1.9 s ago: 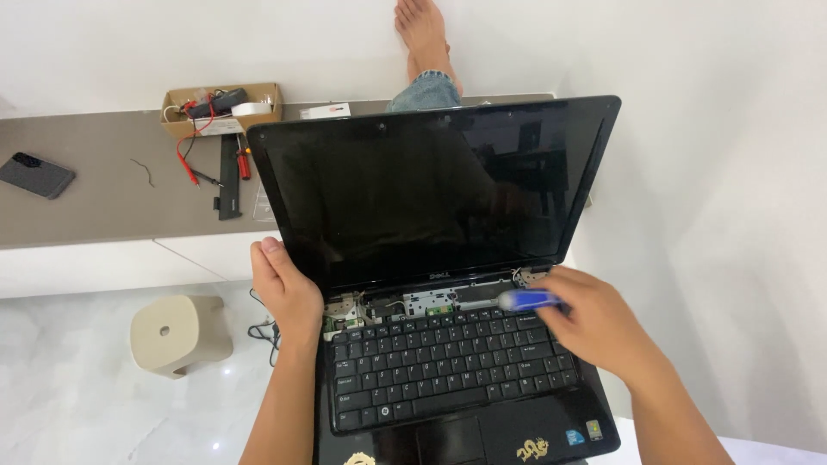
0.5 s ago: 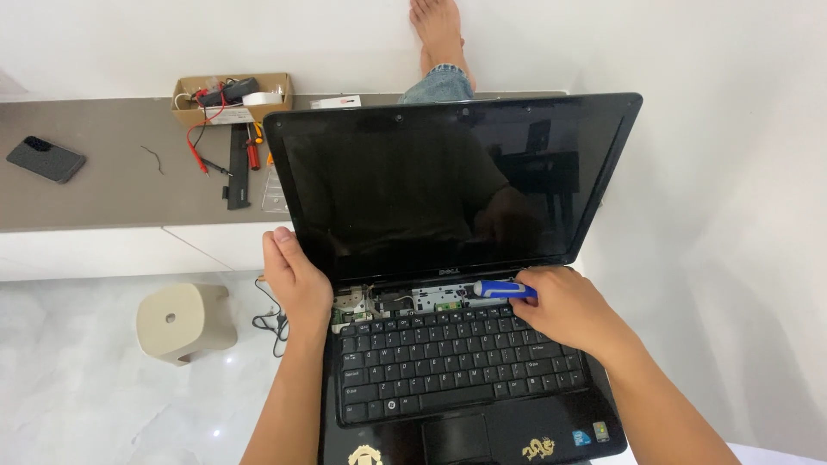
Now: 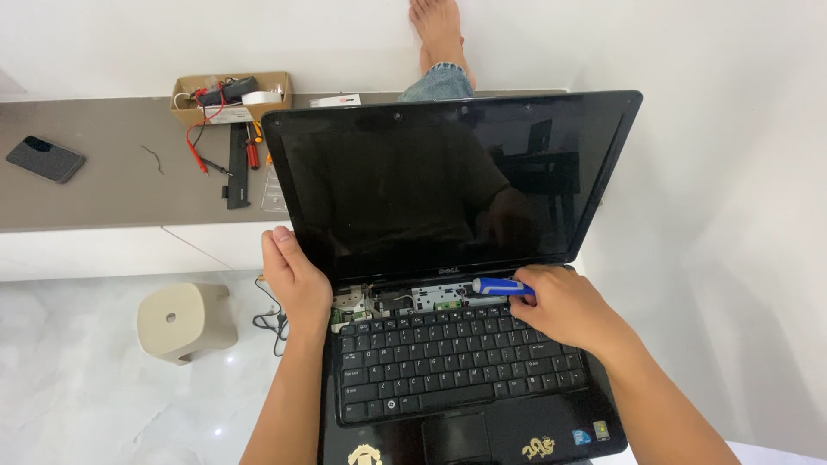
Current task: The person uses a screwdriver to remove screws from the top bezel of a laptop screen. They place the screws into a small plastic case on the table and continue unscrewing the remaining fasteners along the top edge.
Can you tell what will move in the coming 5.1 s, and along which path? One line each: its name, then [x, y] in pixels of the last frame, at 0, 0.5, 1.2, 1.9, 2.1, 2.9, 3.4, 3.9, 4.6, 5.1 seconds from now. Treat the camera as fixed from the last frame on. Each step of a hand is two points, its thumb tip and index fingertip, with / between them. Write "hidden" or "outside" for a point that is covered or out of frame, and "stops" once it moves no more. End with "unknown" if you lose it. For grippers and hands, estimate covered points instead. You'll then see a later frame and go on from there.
blue and grey screwdriver: [513, 288] [517, 292] [506, 295] [509, 288] [530, 286] [514, 297] [484, 295] [496, 302] [505, 338] [473, 352]
left hand: [276, 229]/[297, 257] [276, 230]/[299, 255] [276, 230]/[298, 256] [275, 230]/[298, 256] [276, 228]/[297, 254] [275, 231]/[297, 258] [281, 228]/[302, 257] [278, 230]/[301, 254] [402, 283]/[428, 267] [416, 296]/[454, 282]
right hand: [515, 299]/[526, 304] [519, 298]/[522, 298] [517, 301]/[522, 302] [521, 298]/[518, 293] [528, 297]/[525, 285] [526, 303]/[513, 285] [482, 292]/[473, 281] [479, 283]/[475, 281] [469, 308]/[470, 297] [446, 331]/[442, 318]

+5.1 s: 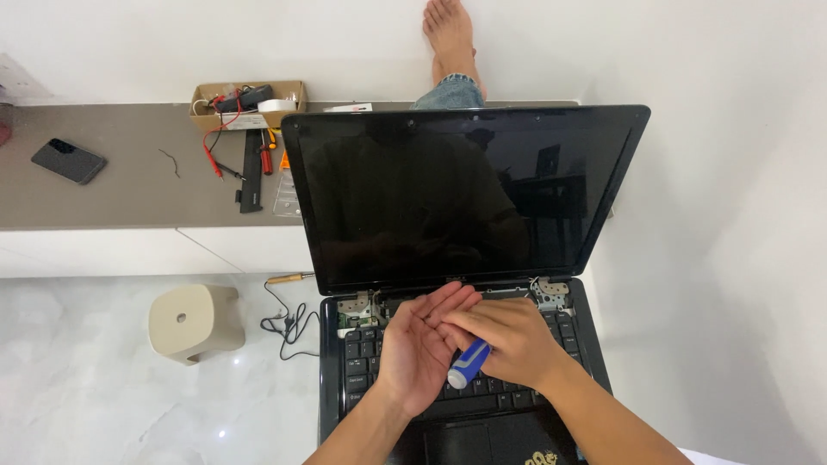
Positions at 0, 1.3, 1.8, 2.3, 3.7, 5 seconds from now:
blue and grey screwdriver: [476, 354] [634, 244] [615, 246] [616, 264] [609, 260] [719, 309]
left hand: [420, 298]/[458, 285] [419, 300]/[432, 335] [195, 193]/[221, 191] [294, 210]/[292, 208] [300, 180]/[304, 153] [286, 229]/[333, 217]
right hand: [449, 333]/[446, 320] [621, 220]/[625, 197] [595, 230]/[603, 219] [601, 250]/[605, 230] [587, 244]/[590, 236] [711, 275]/[658, 267]

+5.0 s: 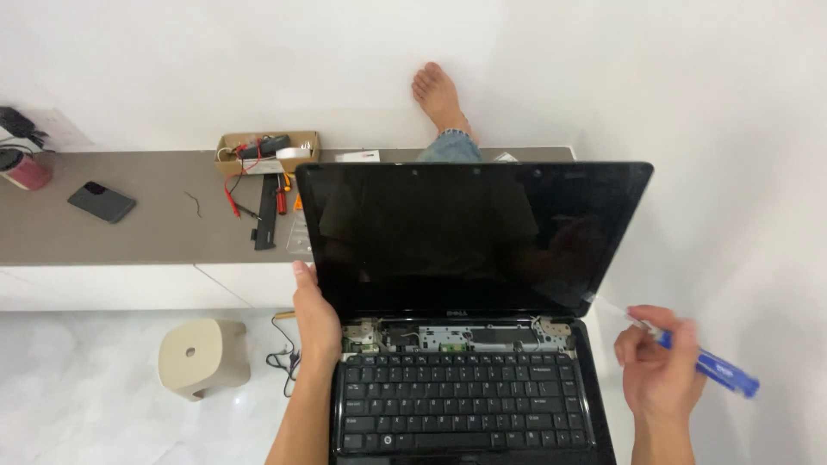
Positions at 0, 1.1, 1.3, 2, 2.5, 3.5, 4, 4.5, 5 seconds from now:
blue and grey screwdriver: [695, 357] [615, 322] [616, 324] [611, 321] [594, 311] [612, 323] [598, 319] [594, 328] [600, 322]
left hand: [295, 265]/[338, 254] [305, 268]/[334, 267] [304, 270]/[332, 266] [305, 269]/[333, 263] [306, 271]/[334, 267] [311, 266]/[328, 298] [310, 265]/[329, 297] [308, 271]/[334, 268] [309, 273]/[335, 269]
right hand: [687, 323]/[639, 313] [599, 304]/[588, 317] [600, 304]/[589, 319] [584, 308]/[574, 319] [586, 301]/[593, 291] [591, 309]/[590, 298] [607, 332]/[616, 295] [605, 292]/[603, 282] [662, 296]/[596, 309]

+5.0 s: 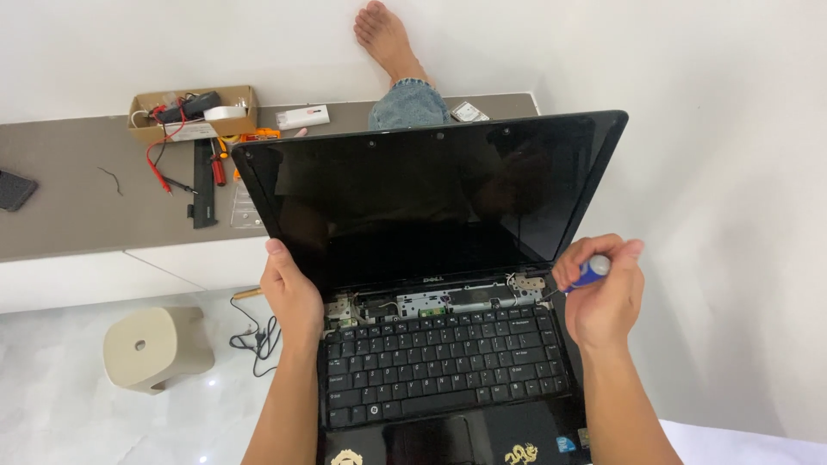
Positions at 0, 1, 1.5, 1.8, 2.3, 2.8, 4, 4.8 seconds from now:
blue and grey screwdriver: [584, 275] [588, 279] [581, 283] [583, 292] [579, 297] [582, 300] [597, 300] [595, 292]
left hand: [274, 255]/[302, 248] [268, 249]/[294, 279] [271, 249]/[296, 281] [272, 251]/[294, 283] [274, 251]/[296, 283] [276, 250]/[298, 281] stops
right hand: [646, 243]/[579, 263] [622, 289]/[603, 270] [605, 296]/[580, 272] [569, 287]/[560, 251] [610, 309]/[578, 281] [587, 307]/[572, 267] [607, 301]/[580, 251] [617, 246]/[627, 235]

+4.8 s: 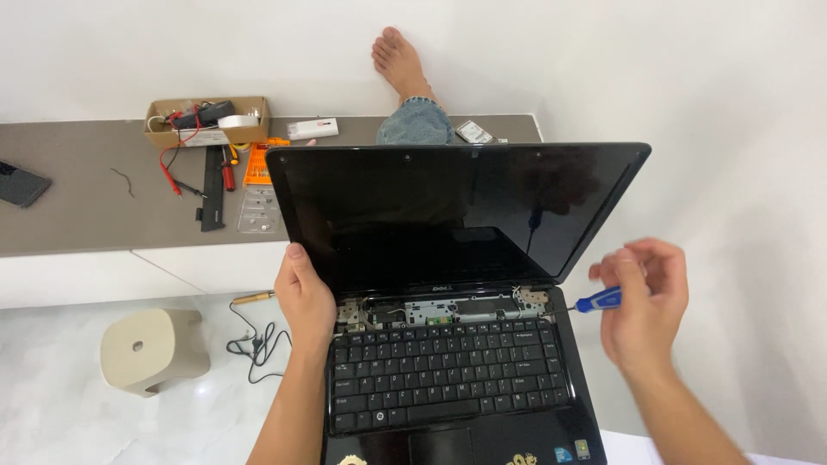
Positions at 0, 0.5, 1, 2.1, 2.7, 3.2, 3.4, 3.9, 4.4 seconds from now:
blue and grey screwdriver: [597, 302] [597, 299] [589, 305] [596, 296] [600, 314] [630, 321] [646, 334] [515, 345] [444, 322]
tiny screw: hidden hidden hidden hidden hidden hidden [542, 321] [416, 342] [353, 296]
left hand: [295, 250]/[314, 281] [292, 253]/[321, 268] [291, 250]/[309, 281] [291, 252]/[311, 283] [289, 254]/[321, 268] [291, 254]/[324, 263] [293, 252]/[315, 278] [304, 256]/[322, 278] [299, 266]/[289, 249]
right hand: [619, 259]/[628, 249] [675, 265]/[611, 268] [612, 282]/[604, 271] [580, 309]/[578, 286] [561, 301]/[552, 290] [573, 294]/[560, 321] [581, 305]/[554, 324] [475, 312]/[425, 321] [403, 279]/[384, 333]

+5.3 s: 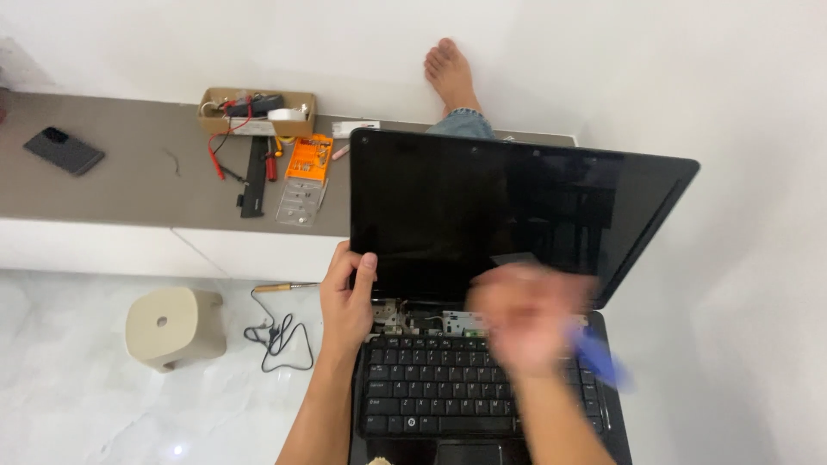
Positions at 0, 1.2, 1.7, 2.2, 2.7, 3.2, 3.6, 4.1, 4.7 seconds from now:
black Dell laptop: [488, 304] [484, 314] [495, 327] [505, 338] [495, 308] [497, 302] [499, 298] [495, 302] [490, 302]
blue and grey screwdriver: [585, 349] [662, 309] [671, 319] [679, 328] [687, 337] [672, 328] [672, 319] [664, 318] [665, 317]
left hand: [370, 255]/[372, 284] [237, 227]/[250, 236] [296, 210]/[291, 214] [286, 202]/[288, 208] [363, 261]/[376, 256] [380, 249]/[381, 246] [376, 250]/[381, 247] [375, 253]/[379, 244] [416, 302]/[422, 289]
right hand: [566, 269]/[531, 290] [651, 262]/[638, 235] unknown

